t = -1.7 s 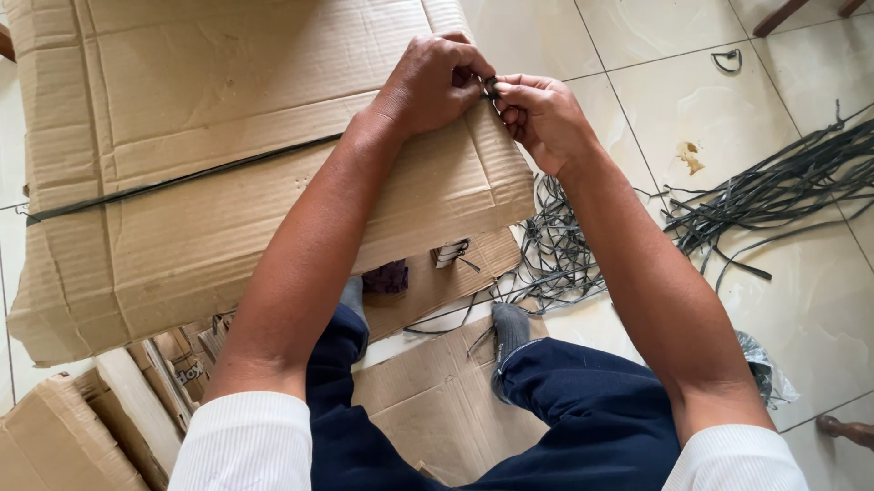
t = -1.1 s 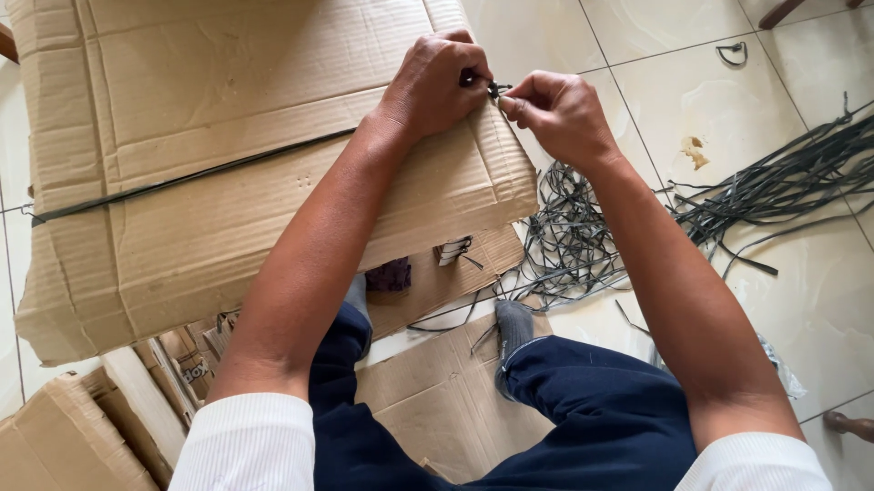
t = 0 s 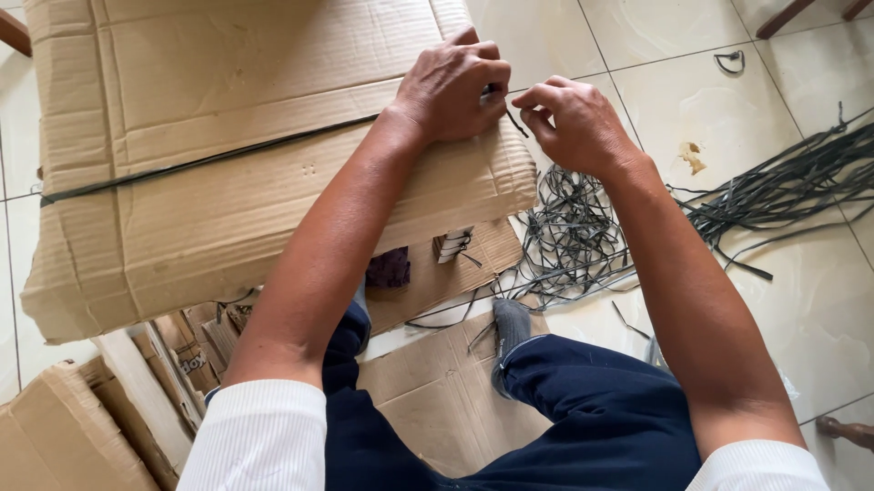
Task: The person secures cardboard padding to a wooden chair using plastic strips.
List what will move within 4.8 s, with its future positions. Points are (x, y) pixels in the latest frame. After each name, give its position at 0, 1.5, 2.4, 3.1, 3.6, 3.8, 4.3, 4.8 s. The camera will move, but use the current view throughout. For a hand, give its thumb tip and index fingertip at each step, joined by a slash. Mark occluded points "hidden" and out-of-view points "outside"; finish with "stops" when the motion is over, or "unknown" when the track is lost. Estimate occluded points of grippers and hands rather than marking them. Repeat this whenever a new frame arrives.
black plastic strip: (266, 143) (319, 99) stops
black plastic strip: hidden hidden hidden hidden hidden (548, 302) (537, 303) (580, 307)
left hand: (498, 96)/(492, 94) (348, 224)/(342, 173) (467, 264)/(466, 234) (533, 307)/(530, 298) (508, 312)/(510, 306) (504, 338)/(514, 325) (488, 338)/(495, 321) (549, 306)/(551, 300)
right hand: (524, 115)/(519, 108) (463, 191)/(451, 150) (470, 222)/(476, 148) (639, 323)/(656, 307) (664, 323)/(676, 306) (662, 322)/(674, 302) (666, 326)/(675, 310) (665, 324)/(671, 304)

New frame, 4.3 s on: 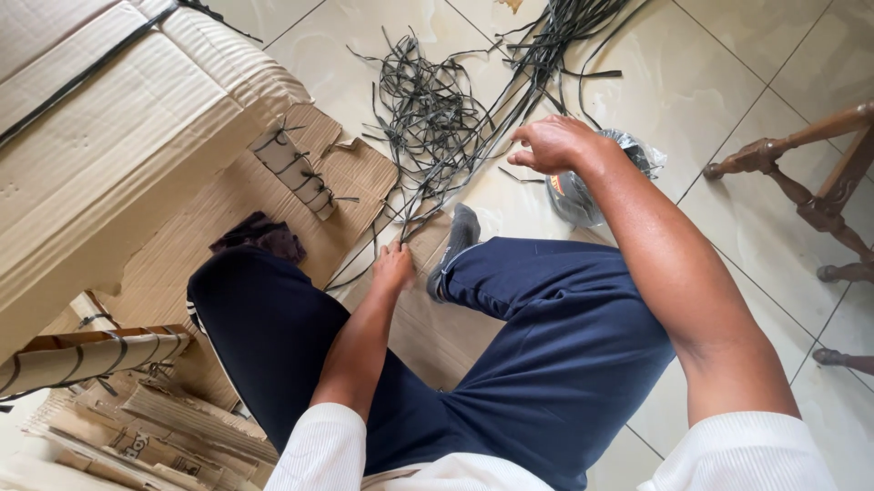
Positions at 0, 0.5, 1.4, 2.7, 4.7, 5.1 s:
black plastic strip: (430, 211) (442, 192) (390, 191) (79, 370) (293, 171) (221, 165)
left hand: (407, 268)/(405, 249) (415, 209)/(414, 202) (351, 201)/(352, 191) (6, 421)/outside outside outside
right hand: (509, 163)/(515, 143) (505, 161)/(507, 139) (432, 181)/(444, 181) (111, 337)/(135, 333) (56, 301)/(38, 278) (100, 280)/(87, 261)

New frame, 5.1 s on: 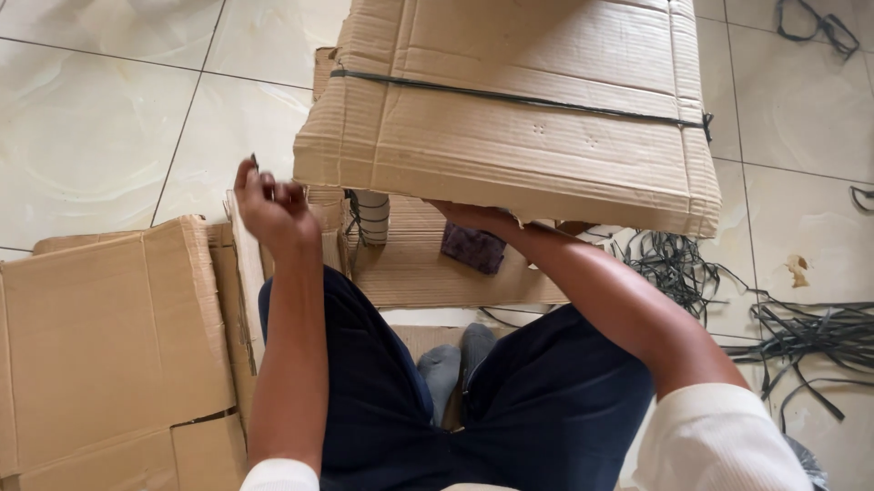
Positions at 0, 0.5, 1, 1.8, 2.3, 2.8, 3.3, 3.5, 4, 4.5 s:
black plastic strip: (594, 235) (431, 255) (523, 231) (519, 239) (358, 230) (375, 228) (400, 238) (401, 242) (326, 247) (290, 247)
left hand: (249, 176)/(247, 162) (525, 302)/(546, 298) (573, 272)/(569, 265) (554, 262)/(555, 263) (492, 231)/(488, 224) (457, 225)/(462, 206) (451, 221)/(452, 207) (446, 218)/(446, 208) (411, 232)/(410, 228) (231, 191)/(238, 200)
right hand: (425, 202)/(424, 181) (543, 228)/(541, 238) (590, 253)/(582, 265) (577, 258)/(568, 265) (579, 253)/(575, 258) (598, 221)/(594, 211) (609, 191)/(592, 181) (618, 193)/(605, 183) (684, 171)/(669, 163) (724, 120)/(704, 120)

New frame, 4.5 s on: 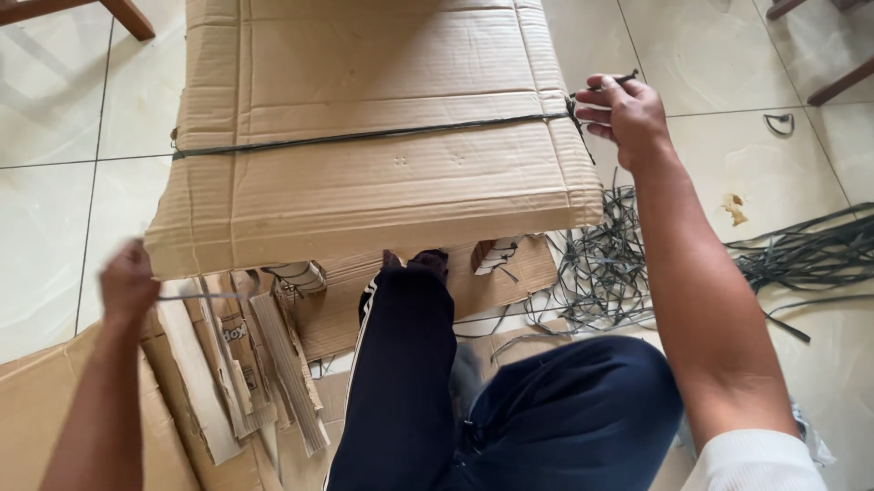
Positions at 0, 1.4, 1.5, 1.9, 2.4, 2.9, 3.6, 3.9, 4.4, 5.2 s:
black plastic strip: (198, 296) (303, 95) (301, 93) (300, 99) (316, 93) (351, 73) (372, 44) (394, 47) (321, 51) (357, 62)
left hand: (143, 246)/(155, 253) (571, 40)/(580, 27) (568, 42)/(581, 23) (546, 72)/outside (498, 49)/outside (152, 104)/(133, 96) (190, 38)/(170, 66) (224, 44)/(175, 13) (452, 56)/(458, 41) (555, 52)/(558, 46)
right hand: (607, 79)/(591, 82) (556, 62)/(550, 70) (560, 56)/(550, 57) (567, 51)/(561, 36) (562, 54)/(557, 47) (554, 51)/(551, 46) (582, 36)/(580, 31) (613, 26)/(615, 36) (612, 28)/(613, 37) (596, 32)/(592, 22)

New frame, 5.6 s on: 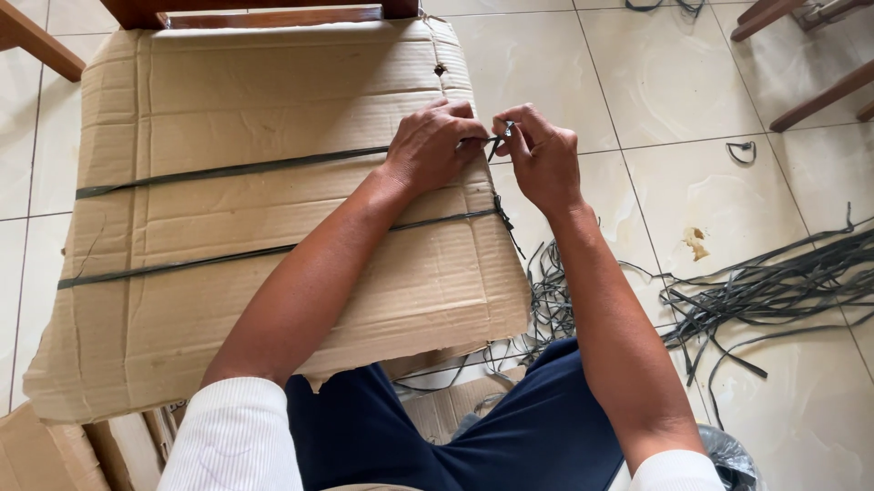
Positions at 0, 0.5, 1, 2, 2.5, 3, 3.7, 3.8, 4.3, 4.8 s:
black plastic strip: (276, 164) (276, 162) (277, 162) (277, 161) (280, 170) (269, 181) stops
left hand: (481, 145)/(486, 136) (482, 140)/(478, 130) (478, 132)/(482, 121) (490, 121)/(482, 128) (481, 109)/(470, 124) (487, 99)/(480, 117) (466, 162)/(477, 153) (474, 164)/(477, 155) (478, 154)/(478, 148) (481, 152)/(478, 146)
right hand: (504, 122)/(500, 120) (494, 125)/(495, 132) (495, 124)/(488, 142) (500, 125)/(499, 134) (489, 152)/(494, 142) (462, 161)/(463, 153) (469, 163)/(471, 156) (474, 161)/(471, 152) (485, 156)/(488, 147) (486, 162)/(483, 187)

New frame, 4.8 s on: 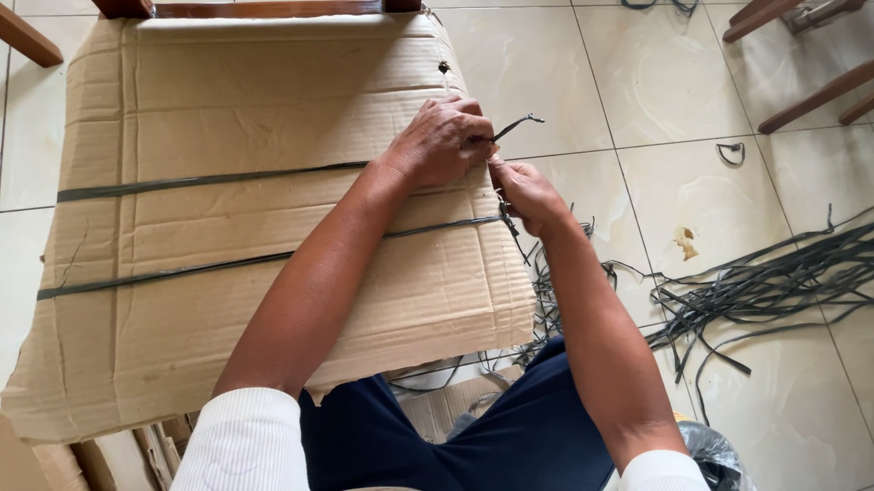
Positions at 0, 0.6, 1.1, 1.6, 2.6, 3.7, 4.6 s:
left hand: (493, 150)/(489, 142) (489, 143)/(484, 140) (492, 142)/(486, 137) (489, 143)/(482, 138) (480, 140)/(480, 133) (482, 142)/(482, 136) (477, 136)/(474, 134)
right hand: (494, 157)/(490, 183) (498, 147)/(497, 150) (500, 157)/(497, 146) (503, 141)/(502, 141) (492, 147)/(491, 143) (501, 141)/(494, 148) (496, 176)/(498, 173)

